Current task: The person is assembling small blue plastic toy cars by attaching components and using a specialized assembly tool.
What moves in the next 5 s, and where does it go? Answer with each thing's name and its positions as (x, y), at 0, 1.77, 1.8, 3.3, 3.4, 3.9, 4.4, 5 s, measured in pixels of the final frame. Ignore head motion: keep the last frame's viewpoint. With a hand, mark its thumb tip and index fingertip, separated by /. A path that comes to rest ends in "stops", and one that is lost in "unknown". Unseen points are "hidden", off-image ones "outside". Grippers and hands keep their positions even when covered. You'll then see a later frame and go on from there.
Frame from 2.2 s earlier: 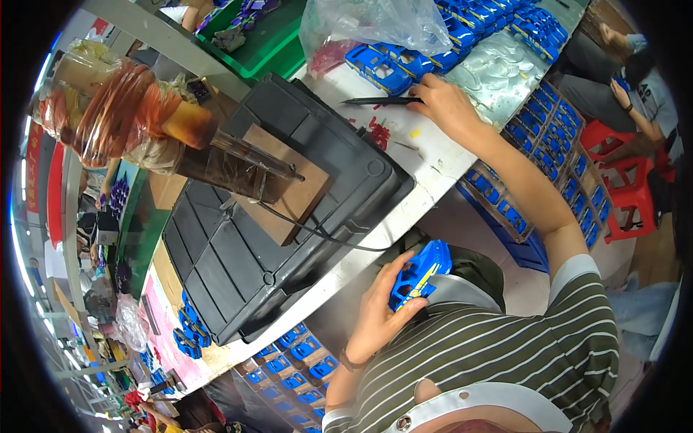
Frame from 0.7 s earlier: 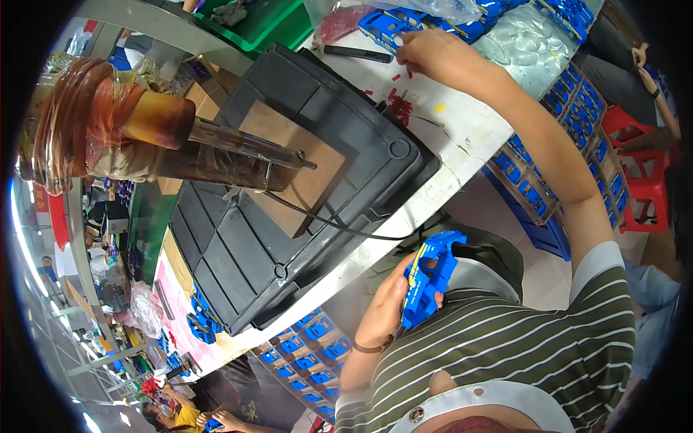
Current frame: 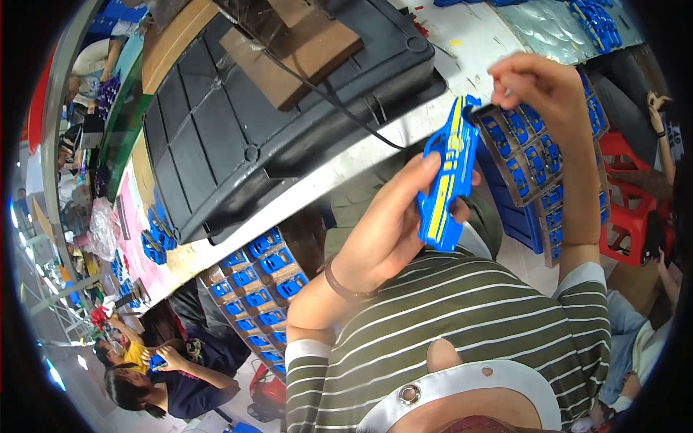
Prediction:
blue toy car shell: (449, 173) (462, 191) (462, 191) (451, 194) (460, 199) (468, 201) (455, 170) (437, 114)
small red plastic piece: (506, 92) hidden hidden hidden (475, 213) (463, 205) hidden hidden
left hand: (426, 153)/(464, 159) (446, 165)/(463, 164) (445, 165)/(463, 164) (429, 161)/(459, 160) (428, 163)/(462, 165) (437, 170)/(484, 201) (461, 263)/(413, 157) (334, 93)/(363, 65)
right hand: (507, 82)/(499, 82) (521, 196)/(512, 179) (522, 196)/(513, 180) (473, 209)/(481, 199) (476, 215)/(483, 205) (471, 186)/(470, 142) (471, 184)/(467, 118) (466, 178)/(484, 83)

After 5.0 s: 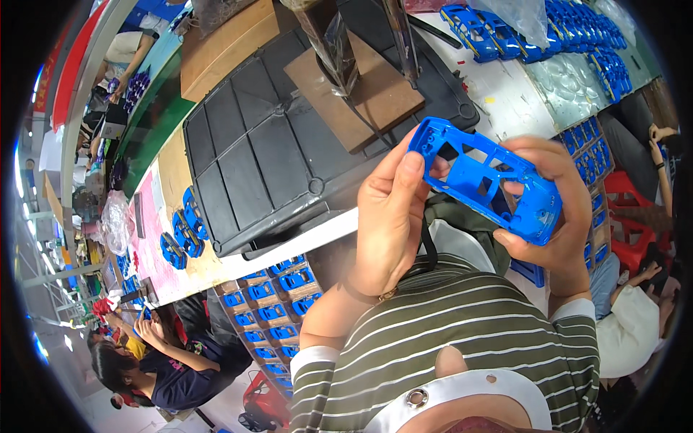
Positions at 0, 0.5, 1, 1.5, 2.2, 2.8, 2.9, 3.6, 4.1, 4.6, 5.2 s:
blue toy car shell: (485, 181) (471, 115) (464, 87) (461, 80) (453, 71) (454, 72) (455, 76) (455, 75) (455, 75) (453, 74) (459, 91)
left hand: (414, 155)/(428, 127) (378, 115)/(427, 114) (377, 103)/(422, 102) (373, 102)/(420, 101) (369, 105)/(417, 104) (363, 104)/(419, 106) (364, 106)/(418, 107) (361, 105)/(417, 105) (362, 104)/(417, 108) (362, 104)/(418, 109) (369, 101)/(417, 100)
right hand: (498, 228)/(522, 161) (482, 179)/(515, 89) (471, 180)/(515, 83) (465, 195)/(519, 84) (457, 190)/(520, 84) (464, 208)/(526, 88) (463, 211)/(525, 89) (463, 218)/(519, 86) (463, 225)/(521, 87) (470, 227)/(516, 83) (458, 189)/(499, 80)

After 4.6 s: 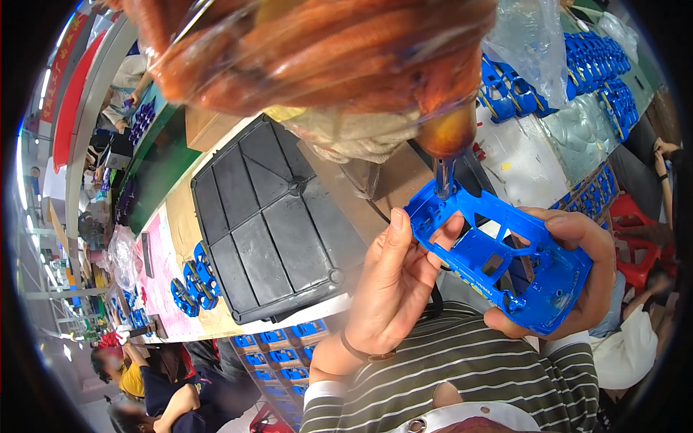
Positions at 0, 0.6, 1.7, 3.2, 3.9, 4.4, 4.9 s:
blue toy car shell: (498, 255) (485, 233) (407, 366) (189, 306) stops
blue toy car shell: hidden hidden hidden (608, 109) (495, 316) (476, 316) (475, 311)
left hand: (388, 209)/(442, 206) (393, 200)/(440, 193) (332, 363)/(370, 356) (212, 364)/(206, 348) (488, 310)/(502, 284) (470, 314)/(484, 274) (501, 335)/(490, 285)
right hand: (482, 335)/(550, 219) (475, 293)/(531, 200) (446, 392)/(418, 379) (609, 119)/(623, 120) (519, 274)/(500, 256) (480, 121)/(471, 112) (483, 124)/(477, 116)

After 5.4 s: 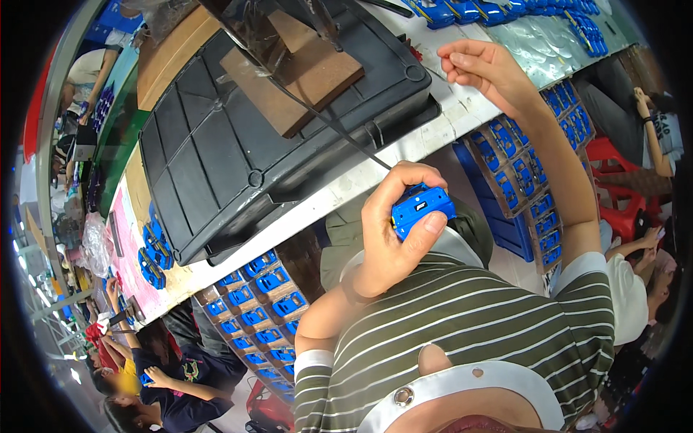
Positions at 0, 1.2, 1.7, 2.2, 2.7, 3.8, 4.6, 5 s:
blue toy car shell: (421, 211) (445, 216) (467, 232) (459, 234) (457, 232) (453, 233) (454, 237) (455, 241)
small red plastic piece: hidden (479, 143) (458, 197) (451, 205) hidden hidden hidden hidden
left hand: (442, 219)/(434, 184) (441, 191)/(459, 195) (460, 208)/(461, 204) (452, 211)/(449, 210) (446, 213)/(444, 214) (443, 215)/(441, 215) (443, 218)/(447, 210) (445, 219)/(446, 211)
right hand: (458, 57)/(438, 55) (484, 143)/(471, 135) (466, 196)/(459, 200) (461, 204)/(446, 203) (459, 205)/(441, 202) (454, 203)/(437, 205) (451, 206)/(439, 214) (453, 206)/(446, 218)

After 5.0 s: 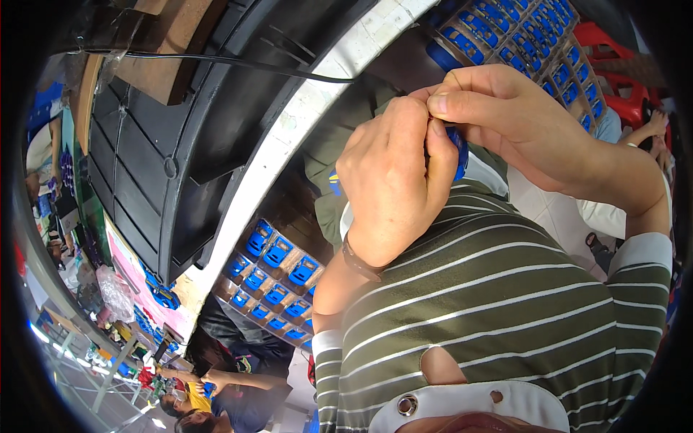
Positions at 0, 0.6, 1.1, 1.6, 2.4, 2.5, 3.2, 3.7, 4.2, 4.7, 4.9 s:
blue toy car shell: (456, 154) (456, 154) (433, 159) (420, 156) (418, 159) (417, 159) (379, 165) (371, 98) outside outside outside
small red plastic piece: hidden hidden (455, 70) (450, 134) hidden hidden hidden hidden hidden hidden hidden
left hand: (433, 126)/(431, 115) (429, 127)/(428, 126) (382, 120)/(408, 104) (365, 130)/(402, 113) (367, 132)/(398, 118) (367, 132)/(400, 118) (435, 199)/(385, 131) (219, 54)/(274, 33) (199, 45)/outside (151, 44)/outside (147, 42)/outside
right hand: (436, 104)/(433, 124) (442, 114)/(436, 133) (466, 72)/(457, 75) (457, 128)/(453, 122) (440, 138)/(441, 129) (436, 139)/(441, 125) (438, 126)/(424, 95) (410, 167)/(430, 78) unknown

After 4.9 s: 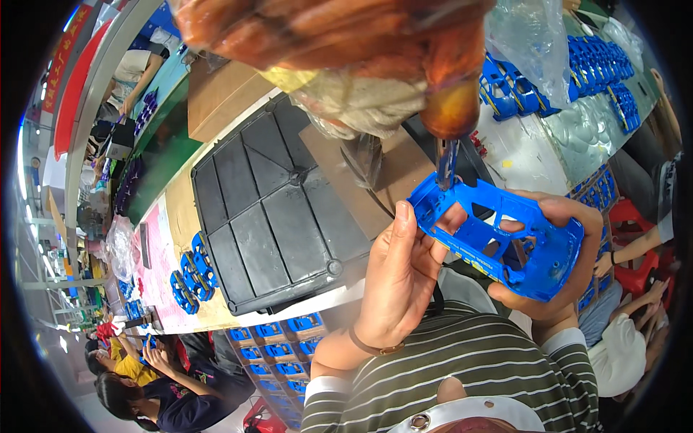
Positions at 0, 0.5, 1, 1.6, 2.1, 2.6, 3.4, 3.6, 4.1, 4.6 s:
blue toy car shell: (496, 235) (494, 241) (493, 249) (490, 257) (489, 260) (490, 259) (490, 259) (492, 257) (493, 255) (486, 247)
left hand: (395, 201)/(445, 189) (391, 193)/(443, 187) (382, 193)/(440, 182) (377, 199)/(433, 185) (375, 196)/(432, 184) (373, 195)/(432, 186) (376, 196)/(436, 182) (375, 195)/(436, 184) (379, 188)/(437, 179) (402, 187)/(449, 180)
right hand: (472, 299)/(549, 204) (464, 310)/(549, 217) (466, 315)/(553, 223) (469, 321)/(550, 228) (477, 318)/(545, 234) (480, 318)/(546, 230) (464, 337)/(556, 227) (481, 320)/(547, 228) (487, 306)/(541, 225) (476, 298)/(528, 228)

